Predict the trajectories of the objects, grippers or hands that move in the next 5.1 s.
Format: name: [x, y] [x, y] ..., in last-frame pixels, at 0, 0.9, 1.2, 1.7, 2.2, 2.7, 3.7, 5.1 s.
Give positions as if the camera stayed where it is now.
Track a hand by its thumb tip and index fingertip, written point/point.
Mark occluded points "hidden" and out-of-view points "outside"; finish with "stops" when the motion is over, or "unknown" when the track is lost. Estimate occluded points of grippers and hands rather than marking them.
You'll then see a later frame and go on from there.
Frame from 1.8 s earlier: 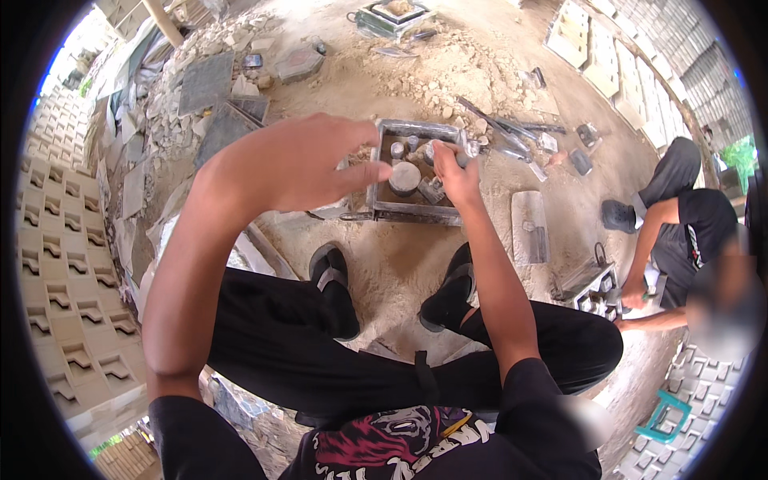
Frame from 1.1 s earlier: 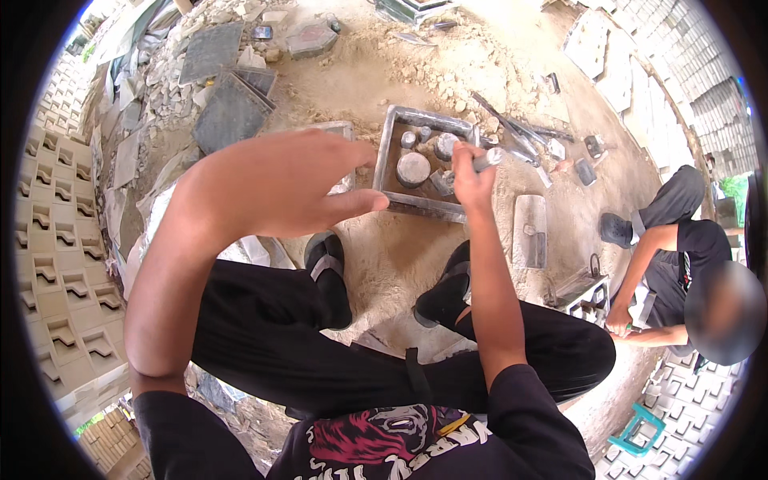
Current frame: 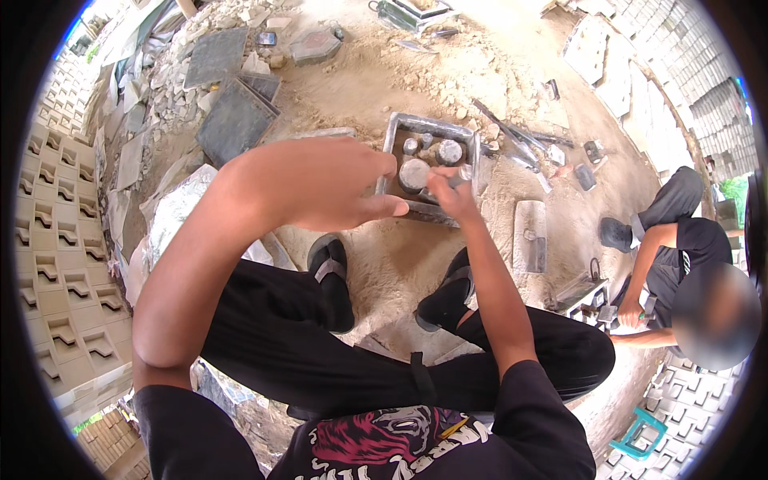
metal hand tamper: [446, 185] [433, 153] [410, 153] [417, 125] [431, 101] [437, 109] [450, 125] [459, 145]
left hand: [400, 208]/[380, 181] [394, 199]/[372, 170] [393, 194]/[371, 168] [397, 177]/[379, 151] [395, 157]/[398, 120] [404, 164]/[433, 88] [406, 174]/[431, 102] [404, 169]/[424, 121]
right hand: [428, 172]/[432, 187] [425, 127]/[421, 158] [402, 132]/[407, 154] [397, 116]/[400, 132] [418, 107]/[418, 111] [433, 119]/[441, 116] [434, 121]/[444, 121] [449, 148]/[455, 145]

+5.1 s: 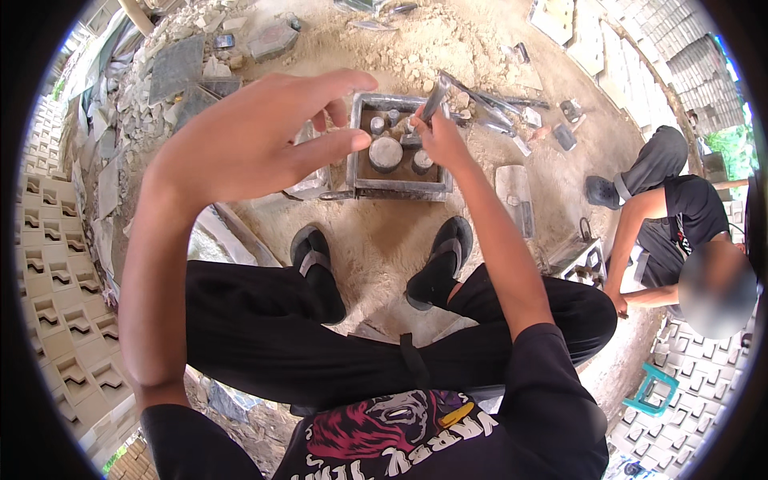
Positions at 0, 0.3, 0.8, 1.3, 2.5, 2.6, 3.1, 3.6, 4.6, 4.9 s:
metal hand tamper: [425, 115] [431, 113] [418, 103] [457, 107] [441, 140] [449, 141] [463, 147] [482, 116] [465, 112] [456, 109]
left hand: [354, 144]/[371, 91] [392, 136]/[390, 91] [389, 100]/[375, 72] [443, 114]/[429, 93] [417, 178]/[398, 139] [410, 185]/[390, 146] [416, 181]/[402, 138] [401, 175]/[389, 135] [409, 174]/[393, 128] [405, 172]/[388, 126]
right hand: [415, 119]/[421, 115] [425, 103]/[430, 100] [408, 80]/[421, 95] [454, 86]/[438, 106] [418, 131]/[430, 150] [428, 129]/[441, 151] [444, 137]/[458, 155] [495, 77]/[484, 109] [475, 81]/[461, 101] [453, 78]/[448, 99]

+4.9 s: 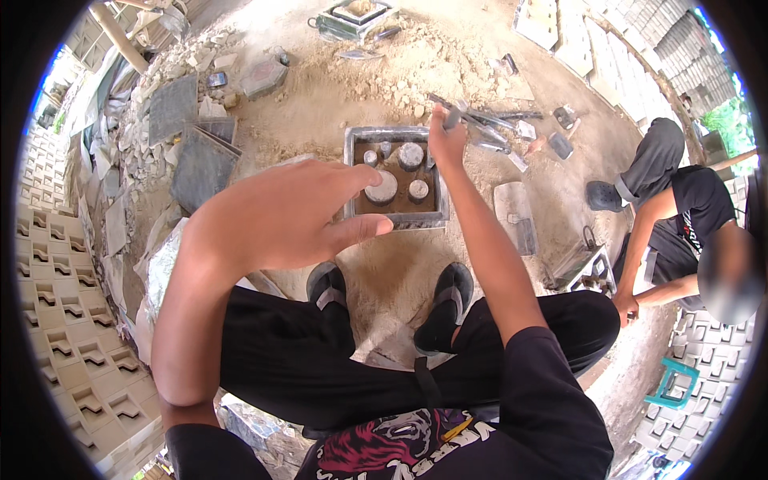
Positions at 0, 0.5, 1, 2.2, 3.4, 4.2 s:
metal hand tamper: [443, 137] [442, 116] [445, 141] [460, 150] [414, 142] [402, 100]
left hand: [384, 226]/[367, 177] [361, 232]/[343, 187] [381, 226]/[364, 182] [375, 233]/[358, 190] [358, 169]/[347, 165] [348, 172]/[349, 189]
right hand: [437, 106]/[434, 128] [437, 83]/[434, 109] [436, 108]/[437, 130] [465, 114]/[459, 128] [409, 111]/[405, 139] [399, 70]/[407, 93]

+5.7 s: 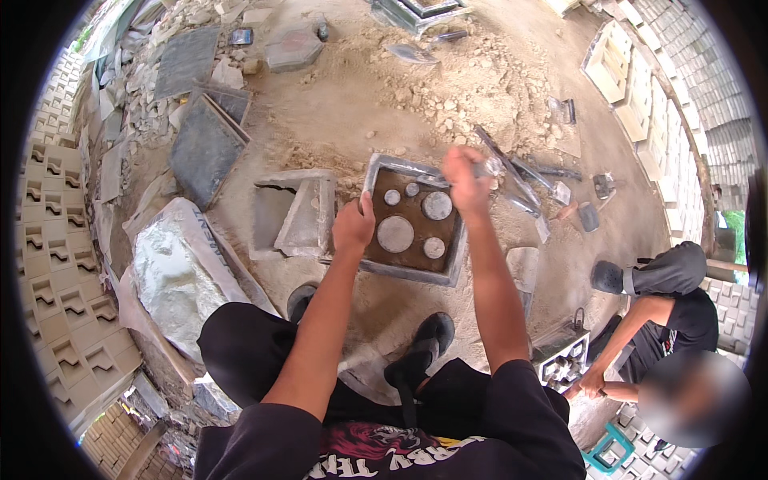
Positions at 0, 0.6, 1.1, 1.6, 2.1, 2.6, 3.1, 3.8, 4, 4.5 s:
metal hand tamper: [462, 174] [422, 166] [432, 153] [468, 174] [480, 173] [480, 158] [441, 173] [395, 181] [415, 187] [413, 218]
left hand: [368, 197]/[364, 212] [365, 196]/[361, 209] [366, 197]/[362, 211] [367, 195]/[363, 210] [368, 192]/[363, 206] [488, 175]/[483, 149] [472, 149]/[449, 174] [410, 152]/[402, 178] [428, 149]/[423, 176] [421, 188]/[414, 214]
right hand: [455, 146]/[455, 174] [395, 142]/[407, 167] [411, 139]/[424, 160] [445, 156]/[451, 171] [455, 154]/[456, 175] [505, 146]/[509, 146] [532, 322]/[540, 296] [538, 330]/[541, 295] [543, 320]/[547, 287] [543, 323]/[545, 289]

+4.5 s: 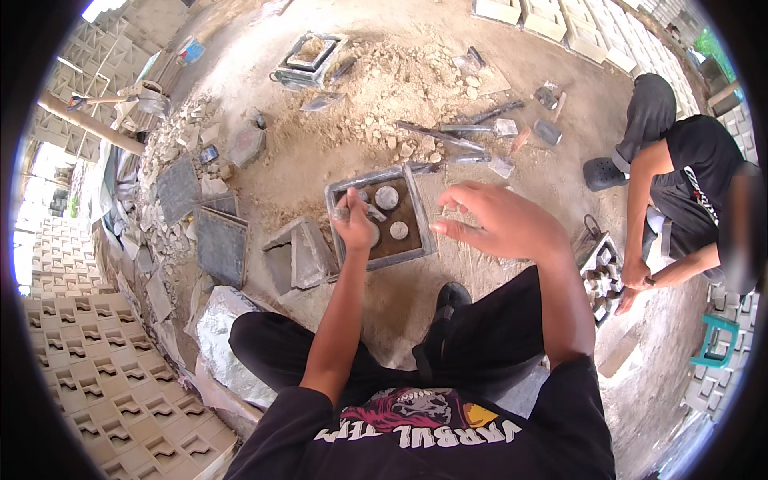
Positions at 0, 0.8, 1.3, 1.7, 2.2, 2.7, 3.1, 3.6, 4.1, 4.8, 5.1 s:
metal hand tamper: [358, 212] [363, 225] [377, 216] [388, 202] [396, 203] [388, 202] [358, 202] [334, 216] [316, 213] [326, 211] [330, 205]
left hand: [351, 190]/[358, 210] [360, 197]/[363, 220] [390, 197]/[384, 219] [407, 185]/[393, 207] [416, 181]/[398, 203] [408, 185]/[390, 205] [372, 179]/[366, 202] [326, 194]/[331, 215] [303, 189]/[316, 207] [306, 190]/[320, 207] [315, 167]/[322, 192]
right hand: [442, 229]/[450, 205] [445, 225]/[451, 203] [445, 233]/[456, 210] [451, 226]/[458, 202] [446, 220]/[453, 197] [457, 223]/[465, 203] [455, 220]/[464, 202] [451, 214]/[459, 196] [448, 225]/[457, 205] stops

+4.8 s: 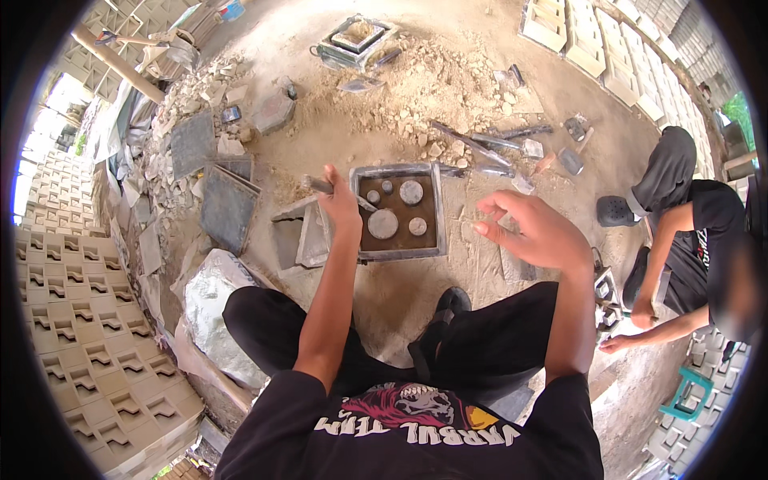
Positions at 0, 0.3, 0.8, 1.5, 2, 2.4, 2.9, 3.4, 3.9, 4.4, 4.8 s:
metal hand tamper: [342, 194] [350, 189] [350, 194] [367, 189] [383, 197] [388, 199] [392, 202] [410, 196] [405, 193] [390, 179] [383, 178]
left hand: [326, 170]/[336, 190] [343, 148]/[344, 175] [356, 167]/[356, 189] [375, 167]/[374, 189] [402, 177]/[402, 189] [416, 188]/[401, 206] [414, 197]/[412, 192] [331, 179]/[329, 176] [349, 214]/[357, 222] stops
right hand: [478, 231]/[483, 211] [480, 228]/[488, 213] [480, 230]/[488, 213] [484, 230]/[488, 209] [485, 231]/[490, 210] [484, 229]/[489, 209] [443, 220]/[452, 189] [389, 170]/[393, 187] [407, 163]/[412, 191] [385, 148]/[393, 172] [380, 148]/[382, 174]

